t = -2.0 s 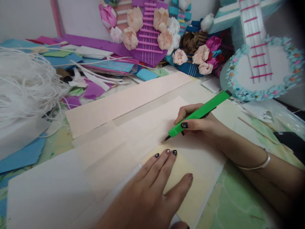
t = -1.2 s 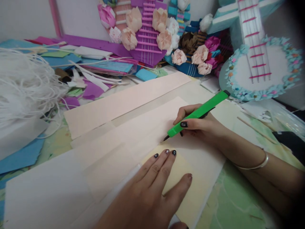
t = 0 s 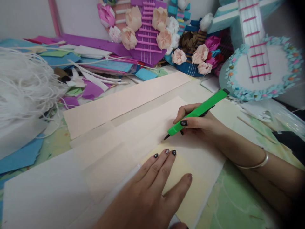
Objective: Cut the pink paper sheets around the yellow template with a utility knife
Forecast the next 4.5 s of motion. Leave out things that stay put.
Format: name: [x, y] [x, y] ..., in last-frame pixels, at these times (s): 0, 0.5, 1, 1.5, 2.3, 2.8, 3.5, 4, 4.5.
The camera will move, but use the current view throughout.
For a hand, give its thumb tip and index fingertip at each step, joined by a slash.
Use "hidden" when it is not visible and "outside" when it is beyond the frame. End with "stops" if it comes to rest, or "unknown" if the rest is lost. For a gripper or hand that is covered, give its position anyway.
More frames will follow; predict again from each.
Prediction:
right hand: [180, 123]/[178, 125] [178, 126]/[177, 127] [178, 123]/[179, 125] [179, 121]/[179, 124] [180, 121]/[180, 124] [179, 121]/[180, 123] [180, 119]/[181, 122] [181, 119]/[183, 122] [184, 113]/[188, 117]

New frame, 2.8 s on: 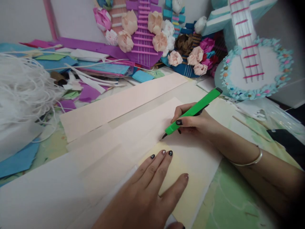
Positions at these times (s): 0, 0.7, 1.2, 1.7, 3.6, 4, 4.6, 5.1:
green utility knife: [193, 112] [193, 111] [193, 110] [193, 108] [195, 107] [195, 108] [192, 107] [196, 106]
notched pale pink paper sheet: [140, 137] [140, 137] [140, 137] [140, 137] hidden [154, 146] [156, 143] [159, 151]
right hand: [175, 122]/[176, 124] [176, 120]/[177, 123] [177, 120]/[179, 122] [180, 114]/[184, 118] [183, 106]/[184, 111] [183, 106]/[183, 111] [179, 104]/[180, 111] [183, 104]/[183, 110]

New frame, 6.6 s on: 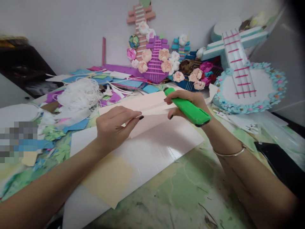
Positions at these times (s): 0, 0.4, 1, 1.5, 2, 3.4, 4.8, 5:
green utility knife: [186, 107] [187, 110] [191, 113] [190, 111] [193, 110] hidden [171, 121] [172, 122]
notched pale pink paper sheet: [152, 116] [151, 114] [154, 120] [155, 115] [153, 111] [155, 137] [142, 131] [144, 132]
left hand: [140, 116]/[143, 117] [133, 117]/[136, 118] [141, 129]/[140, 118] [140, 125]/[141, 123] [137, 122]/[139, 121] [127, 104]/[131, 111] [127, 97]/[126, 92] [128, 106]/[130, 104]
right hand: [165, 115]/[167, 103] [181, 104]/[173, 105] [176, 101]/[172, 104] [179, 99]/[174, 104] [180, 97]/[175, 101] unknown

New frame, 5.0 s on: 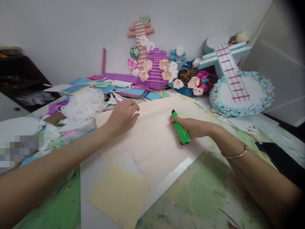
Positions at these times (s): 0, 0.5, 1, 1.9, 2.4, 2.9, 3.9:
green utility knife: [180, 128] [177, 148] [177, 149] [179, 149] [179, 152] [185, 153] [186, 162]
left hand: [137, 114]/[139, 113] [165, 220]/[168, 172] outside/[174, 173] [152, 224]/[172, 177] unknown
right hand: [184, 138]/[172, 124] [169, 159]/[166, 139] [169, 160]/[167, 142] [171, 161]/[168, 142] [172, 166]/[167, 145] [175, 160]/[172, 145] [178, 167]/[171, 156]

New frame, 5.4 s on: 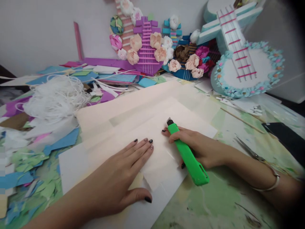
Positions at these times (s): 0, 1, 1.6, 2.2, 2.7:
notched pale pink paper sheet: [150, 134] [149, 133] [154, 130] [158, 125] [158, 125]
left hand: [151, 196]/[159, 149] [138, 162]/[152, 151] [120, 143]/[133, 124] [126, 128]/[127, 115] [128, 118]/[123, 114]
right hand: [180, 167]/[168, 145] [180, 167]/[170, 145] [180, 168]/[170, 146] [180, 169]/[170, 146] [182, 173]/[171, 149]

